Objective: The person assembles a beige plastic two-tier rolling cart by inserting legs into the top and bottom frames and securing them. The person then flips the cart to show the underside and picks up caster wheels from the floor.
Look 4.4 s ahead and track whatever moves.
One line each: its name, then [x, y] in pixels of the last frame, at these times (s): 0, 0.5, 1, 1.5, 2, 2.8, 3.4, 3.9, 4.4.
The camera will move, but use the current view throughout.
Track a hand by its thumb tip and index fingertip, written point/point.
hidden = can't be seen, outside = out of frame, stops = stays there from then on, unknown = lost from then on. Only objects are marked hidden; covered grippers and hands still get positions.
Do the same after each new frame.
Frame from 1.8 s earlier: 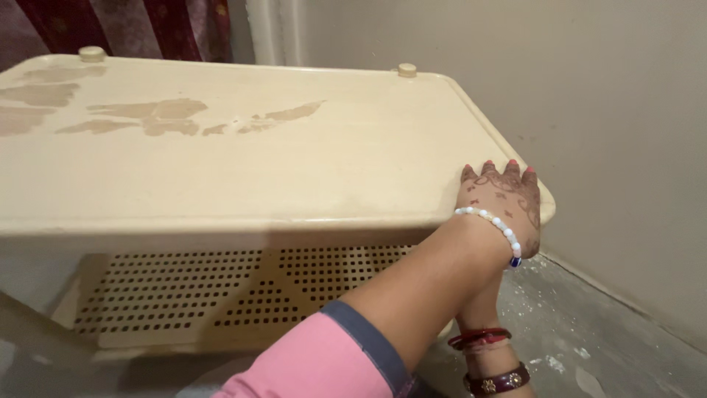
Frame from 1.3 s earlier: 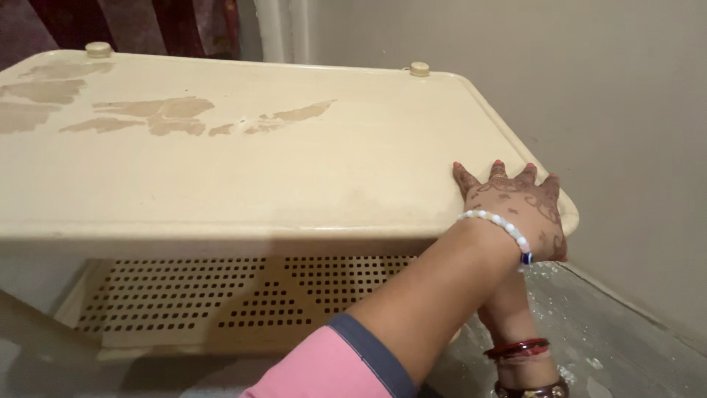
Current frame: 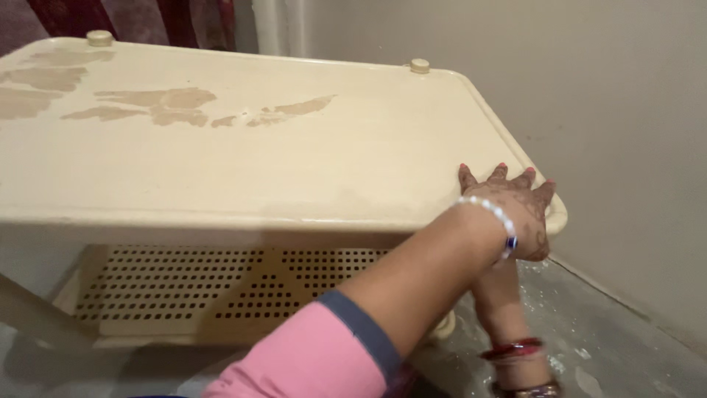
left hand: [540, 251]/[550, 181] [560, 242]/[545, 179] [577, 227]/[548, 178] [554, 230]/[543, 185] [553, 212]/[538, 201] [540, 207]/[536, 184] [532, 200]/[521, 191] [527, 248]/[526, 203] [516, 250]/[519, 213]
right hand: [454, 254]/[475, 223] [450, 255]/[463, 228] [460, 270]/[446, 237] [452, 258]/[465, 231] [473, 244]/[464, 218] [459, 268]/[454, 233] [453, 252]/[461, 229] [471, 236]/[459, 218] [461, 244]/[473, 218]

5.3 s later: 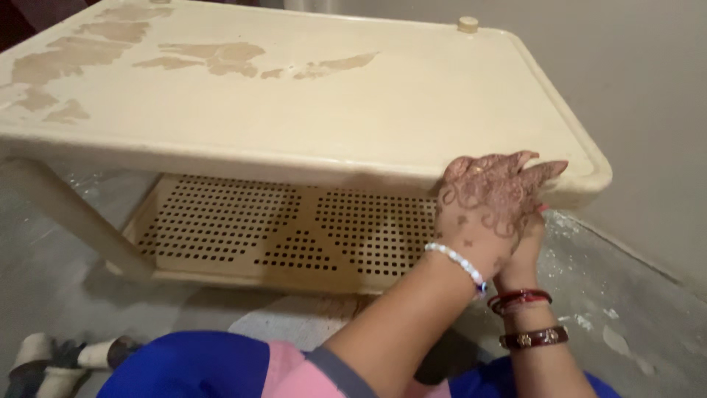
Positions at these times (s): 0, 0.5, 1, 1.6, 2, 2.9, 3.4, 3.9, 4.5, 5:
beige plastic two-tier cart: [304, 135] [288, 144] [269, 143] [324, 158] [337, 158] [341, 162] [315, 132] [339, 126] [327, 130] [318, 122]
left hand: [536, 208]/[560, 160] [477, 230]/[455, 166] [450, 234]/[404, 160] [474, 220]/[405, 153] [542, 247]/[447, 209] [499, 170]/[427, 199] [416, 182]/[371, 136] [349, 178]/[334, 154] [414, 187]/[340, 197] [362, 160]/[297, 179]
right hand: [500, 197]/[493, 194] [605, 195]/[569, 172] [587, 164]/[583, 156] [594, 161]/[563, 158] [616, 149]/[569, 156] [599, 126]/[556, 139] [579, 147]/[548, 147] [519, 178]/[498, 185] [531, 170]/[518, 170] [512, 162]/[499, 162]

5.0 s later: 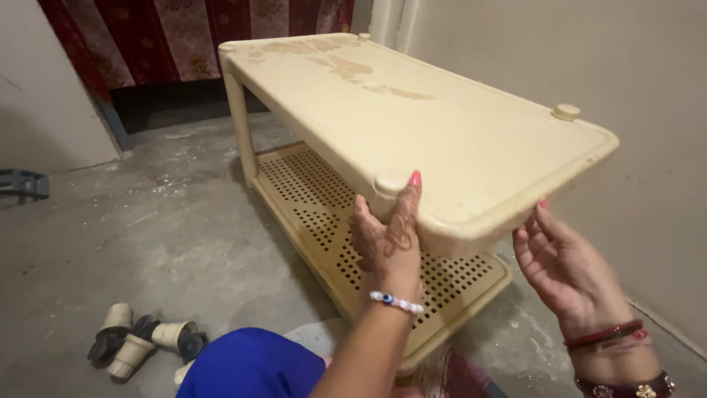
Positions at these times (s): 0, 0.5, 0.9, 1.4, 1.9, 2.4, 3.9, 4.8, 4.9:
beige plastic two-tier cart: [384, 149] [370, 150] [375, 155] [391, 162] [399, 163] [392, 161] [366, 161] [339, 150] [336, 154]
beige plastic tube leg: hidden hidden [480, 264] [480, 264] [480, 264] [480, 264] [480, 264] [457, 278] [455, 287]
left hand: [418, 182]/[358, 193] [327, 184]/[296, 190] [375, 207]/[287, 201] [336, 204]/[282, 193] [366, 213]/[290, 214] [334, 196]/[272, 214] [420, 194]/[383, 203] [369, 169]/[362, 186] [362, 173]/[357, 193]
right hand: [544, 207]/[532, 206] [472, 209]/[460, 217] [532, 177]/[526, 177] [546, 193]/[541, 193] [581, 198]/[564, 197] [563, 201]/[552, 202] [516, 239]/[525, 228] [472, 229]/[489, 207] [470, 239]/[497, 210]

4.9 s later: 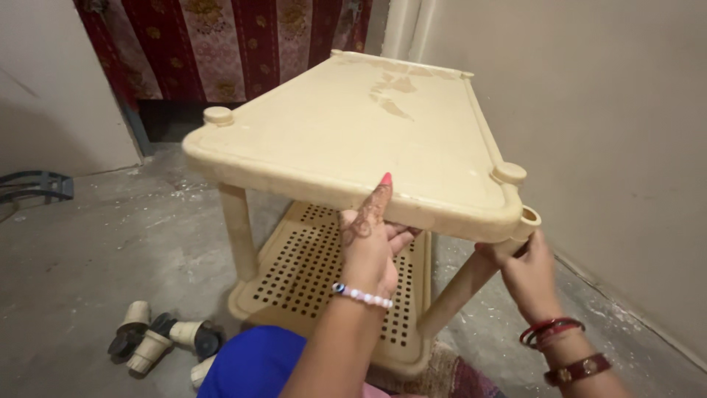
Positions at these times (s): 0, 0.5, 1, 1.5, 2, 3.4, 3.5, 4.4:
beige plastic two-tier cart: [359, 160] [350, 172] [344, 175] [367, 167] [377, 171] [366, 153] [363, 155] [381, 155]
beige plastic tube leg: [470, 279] [432, 294] stops
left hand: [386, 177]/[378, 196] [332, 190]/[331, 215] [396, 211]/[356, 207] [381, 203]/[358, 201] [378, 201]/[344, 205] [273, 153]/[276, 151] [269, 157]/[271, 154] [292, 167]/[285, 179]
right hand: [480, 242]/[505, 216] [447, 261]/[459, 217] [468, 159]/[447, 164] [482, 168]/[464, 168] [479, 172]/[470, 174] [425, 158]/[419, 161] [427, 157]/[422, 163] [457, 155]/[458, 158]

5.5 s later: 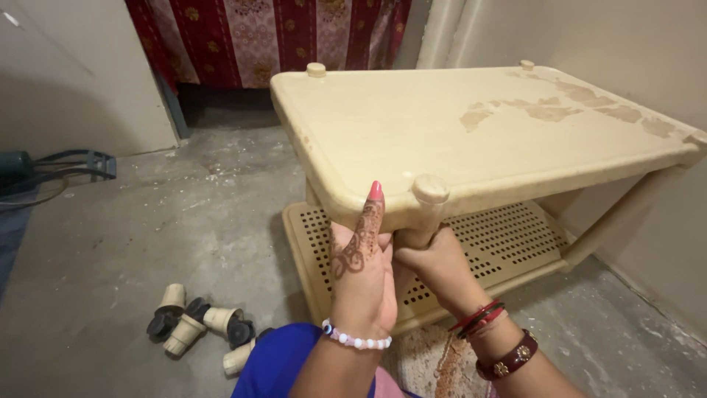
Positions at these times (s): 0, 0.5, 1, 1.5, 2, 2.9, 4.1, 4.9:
beige plastic tube leg: [404, 271] [393, 292] [390, 298] [389, 303] [382, 308] [383, 305] [378, 321] [383, 306]
left hand: [375, 202]/[354, 183] [334, 216]/[301, 209] [455, 225]/[461, 170] [452, 221]/[456, 182] [450, 219]/[451, 171] [446, 223]/[451, 175] [449, 224]/[449, 177] [452, 224]/[448, 193]
right hand: [398, 251]/[393, 239] [389, 257]/[384, 241] [390, 247]/[394, 226] [387, 252]/[389, 237] [397, 225]/[400, 232] [388, 250]/[386, 234] [394, 232]/[402, 211] [392, 242]/[392, 223]

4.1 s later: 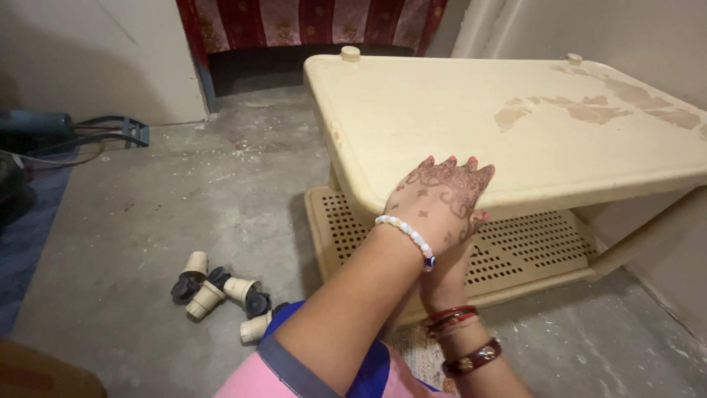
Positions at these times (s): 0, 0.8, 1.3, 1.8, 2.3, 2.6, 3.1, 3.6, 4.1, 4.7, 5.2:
beige plastic two-tier cart: [499, 160] [495, 158] [500, 159] [495, 156] [498, 155] [492, 153] [497, 154] [497, 155] [503, 161] [503, 167] [517, 173]
beige plastic tube leg: [404, 304] [409, 290] [411, 283] hidden hidden hidden hidden hidden hidden [397, 311] hidden
left hand: [484, 216]/[488, 167] [486, 216]/[484, 184] [517, 198]/[474, 165] [501, 188]/[477, 163] [506, 196]/[484, 160] [497, 194]/[482, 166] [502, 190]/[482, 162] [499, 184]/[478, 182] [499, 209]/[490, 199] [464, 210]/[511, 186] [439, 201]/[485, 175]
right hand: [425, 219]/[434, 198] [420, 229]/[422, 210] [419, 247]/[414, 232] [421, 220]/[425, 204] [419, 250]/[417, 217] [420, 226]/[428, 197] [421, 225]/[438, 198] [415, 231]/[435, 198] [497, 228]/[492, 210] [588, 185]/[575, 187] [634, 200]/[616, 204]

